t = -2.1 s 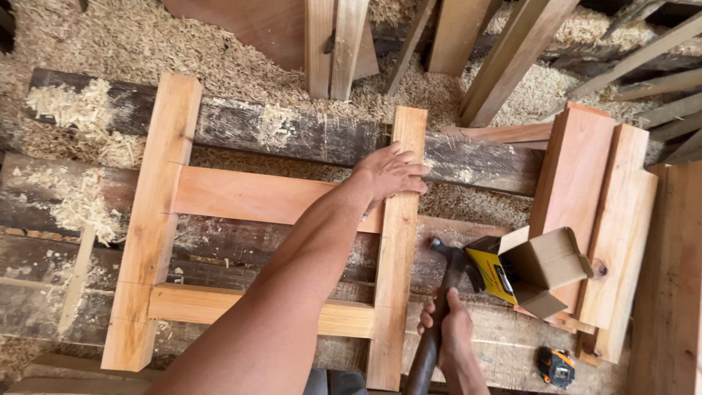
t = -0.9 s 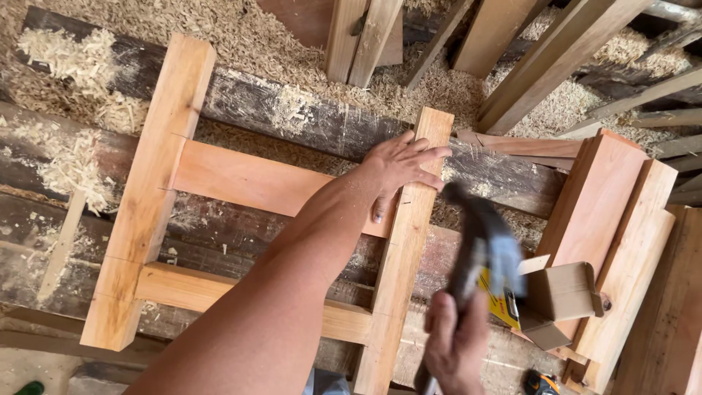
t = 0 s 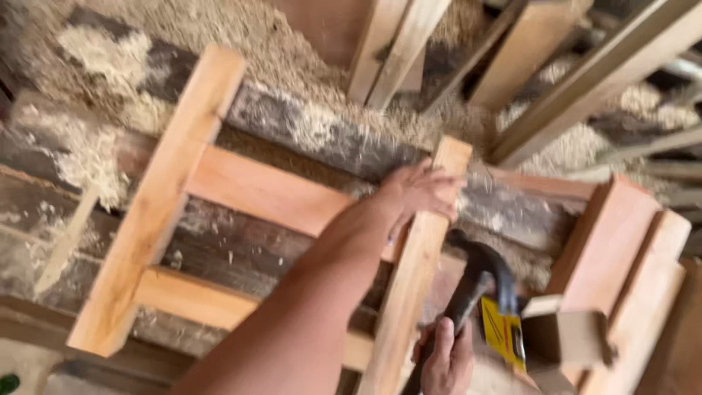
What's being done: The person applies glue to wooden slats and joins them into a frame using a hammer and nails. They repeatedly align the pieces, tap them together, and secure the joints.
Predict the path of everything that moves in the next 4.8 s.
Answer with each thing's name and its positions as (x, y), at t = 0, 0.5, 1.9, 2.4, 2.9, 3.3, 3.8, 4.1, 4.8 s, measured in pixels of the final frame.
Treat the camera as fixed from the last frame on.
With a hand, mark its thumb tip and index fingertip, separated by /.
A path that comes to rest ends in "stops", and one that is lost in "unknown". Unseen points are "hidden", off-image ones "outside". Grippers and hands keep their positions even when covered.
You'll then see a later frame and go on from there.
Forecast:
claw hammer with dark handle: (458, 307) (459, 341) (435, 290) (445, 270) (477, 301) (440, 286) (452, 335) (453, 325) (445, 343)
left hand: (397, 231)/(459, 225) (417, 251)/(405, 185) (404, 269)/(387, 212) (407, 270)/(390, 203) (406, 270)/(391, 206) (405, 268)/(388, 210) (406, 270)/(390, 207) (405, 274)/(388, 212) (402, 301)/(374, 242)
right hand: (446, 324)/(438, 323) (465, 345)/(439, 339) (422, 290)/(432, 289) (435, 286)/(440, 289) (462, 316)/(448, 315) (437, 287)/(443, 285) (457, 339)/(443, 329) (457, 327)/(442, 319) (449, 347)/(427, 359)

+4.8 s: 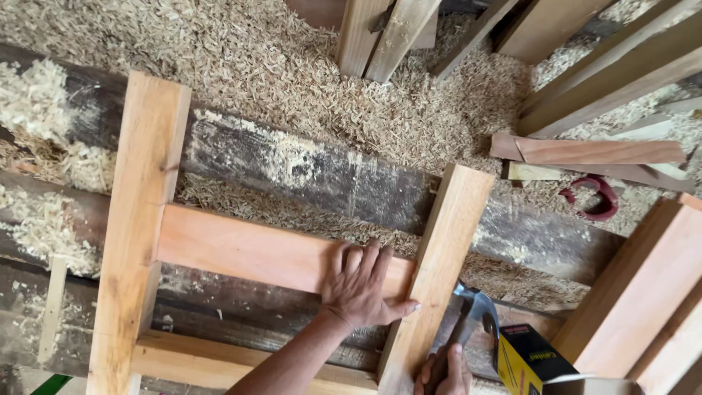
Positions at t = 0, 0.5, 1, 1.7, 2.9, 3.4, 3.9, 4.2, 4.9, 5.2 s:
claw hammer with dark handle: (456, 340) (460, 351) (461, 318) (483, 288) (446, 342) (431, 357) (441, 365) (447, 371) (445, 376) (447, 379)
small metal nail: hidden hidden hidden hidden (361, 282) (358, 259) (402, 253) (412, 239) (419, 236) (412, 242)
left hand: (411, 310)/(381, 243) (416, 324)/(383, 255) (424, 285)/(392, 224) (373, 242)/(354, 224) (361, 282)/(363, 276) (351, 267)/(352, 255) (402, 252)/(407, 249) (413, 240)/(417, 238) (419, 239)/(419, 234) (412, 243)/(417, 242)
right hand: (461, 346)/(438, 355) (465, 353)/(442, 360) (467, 319)/(443, 337) (446, 261)/(436, 284) (439, 339)/(426, 353) (441, 343)/(424, 357) (444, 361)/(427, 372) (447, 367)/(433, 376) (445, 372)/(432, 382) (436, 381)/(435, 385)

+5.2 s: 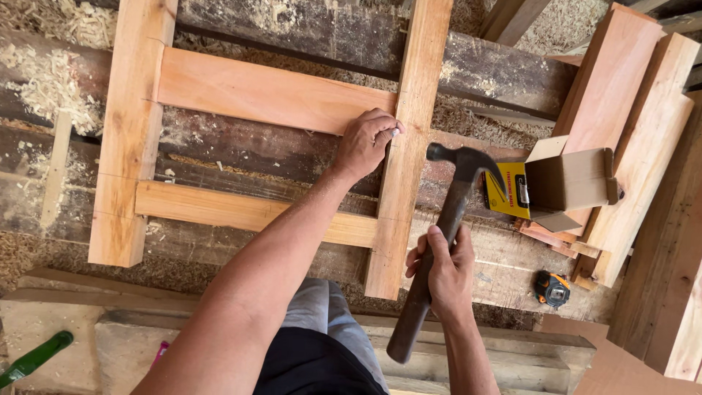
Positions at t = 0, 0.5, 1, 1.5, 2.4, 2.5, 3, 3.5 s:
claw hammer with dark handle: (445, 225) (453, 193) (473, 188) (496, 182) (461, 199) (448, 205) (434, 190) (488, 154)
left hand: (397, 130)/(401, 130) (402, 132)/(405, 135) (401, 135)/(407, 134) (406, 177)/(389, 87) (392, 174)/(382, 87) (358, 157)/(370, 78) (343, 151)/(329, 80) (356, 144)/(341, 66)
right hand: (436, 228)/(436, 236) (436, 209)/(449, 198) (444, 204)/(452, 196) (462, 218)/(469, 212) (445, 205)/(448, 214) (430, 207)/(433, 217) (409, 200)/(421, 195) (453, 176)/(459, 187)

